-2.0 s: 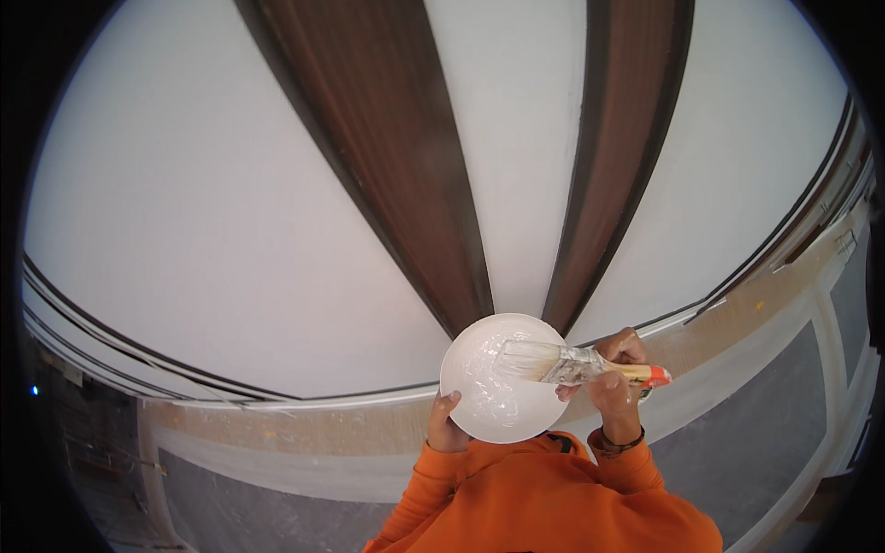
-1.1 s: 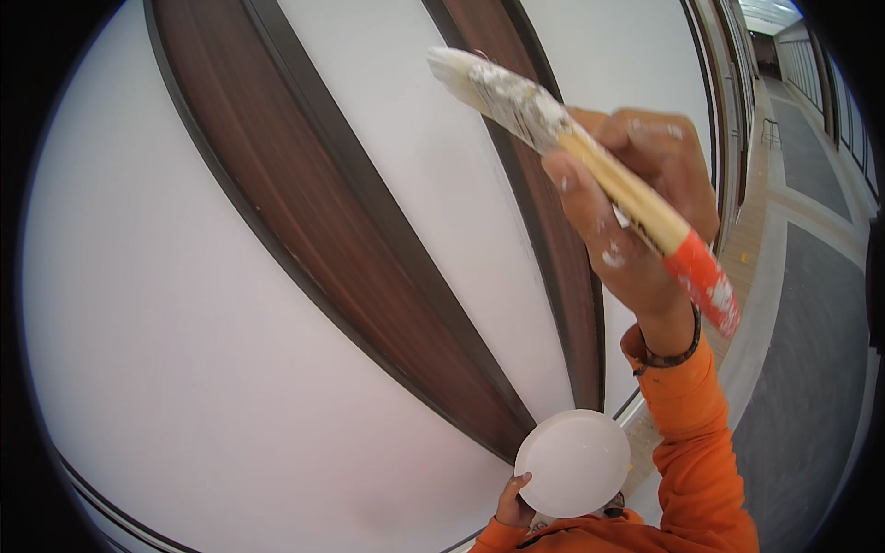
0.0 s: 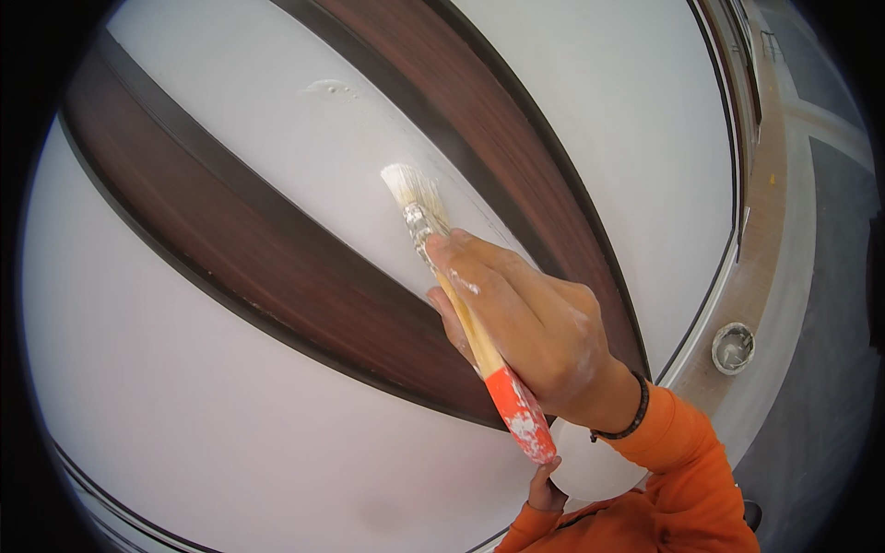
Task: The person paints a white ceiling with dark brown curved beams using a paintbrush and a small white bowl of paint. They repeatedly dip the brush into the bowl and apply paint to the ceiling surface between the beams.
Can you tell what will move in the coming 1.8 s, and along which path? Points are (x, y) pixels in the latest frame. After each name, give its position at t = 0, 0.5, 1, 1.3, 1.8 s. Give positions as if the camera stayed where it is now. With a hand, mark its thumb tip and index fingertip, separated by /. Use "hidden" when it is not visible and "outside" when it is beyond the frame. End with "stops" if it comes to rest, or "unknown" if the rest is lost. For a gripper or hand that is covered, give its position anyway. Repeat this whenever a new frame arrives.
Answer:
paintbrush with red-tipped wooden handle: (459, 297) (297, 219) (299, 224) (306, 226) (338, 247)
small white paint bowl: (597, 453) (593, 451) (580, 466) (579, 469) (582, 474)
right hand: (439, 287)/(435, 233) (285, 241)/(280, 185) (289, 236)/(301, 183) (304, 239)/(315, 175) (326, 274)/(344, 197)

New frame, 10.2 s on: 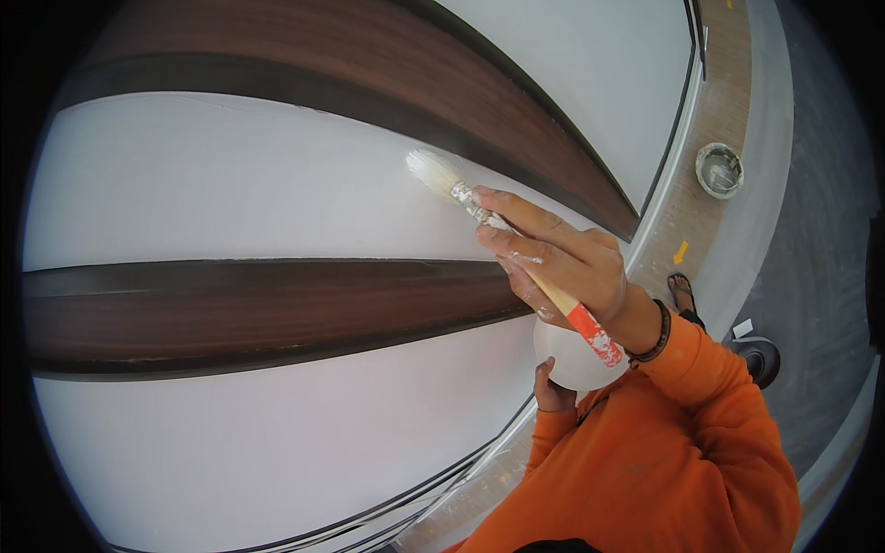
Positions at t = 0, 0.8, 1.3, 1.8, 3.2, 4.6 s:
paintbrush with red-tipped wooden handle: (512, 249) (558, 259) (546, 247) (551, 244) (321, 153) (556, 241)
small white paint bowl: (579, 348) (587, 337) (595, 326) (599, 323) (615, 303) (610, 309)
left hand: (546, 360)/(558, 340) (550, 357)/(561, 334) (557, 353)/(567, 330) (562, 350)/(572, 327) (578, 322)/(583, 300) (574, 333)/(579, 311)
right hand: (505, 253)/(490, 235) (537, 249)/(522, 232) (548, 247)/(528, 240) (534, 229)/(515, 225) (344, 150)/(286, 179) (559, 234)/(531, 239)

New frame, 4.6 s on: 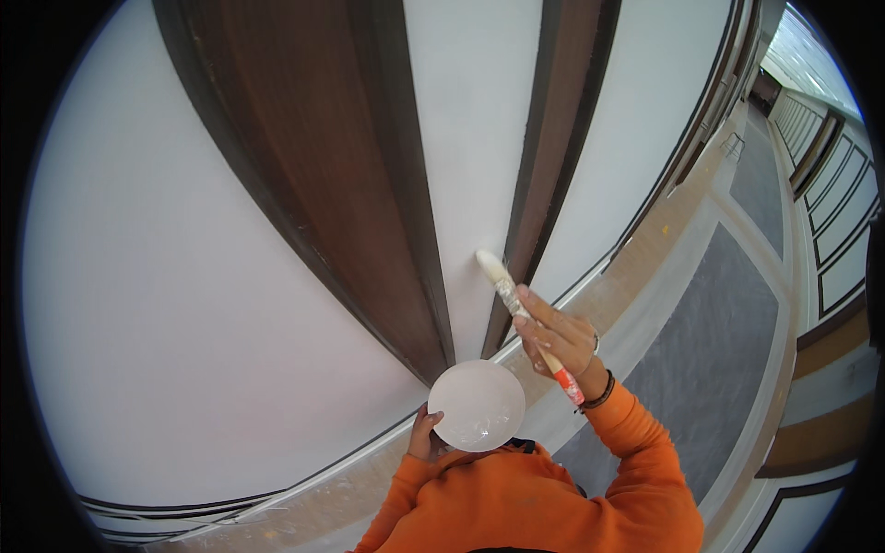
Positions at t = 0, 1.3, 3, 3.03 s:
paintbrush with red-tipped wooden handle: (527, 324) (581, 306) (570, 377) (569, 377)
left hand: (440, 413)/(443, 399) (450, 403)/(456, 382) stops
right hand: (526, 321)/(516, 314) (557, 308)/(576, 286) (584, 371)/(579, 360) (585, 370)/(580, 359)

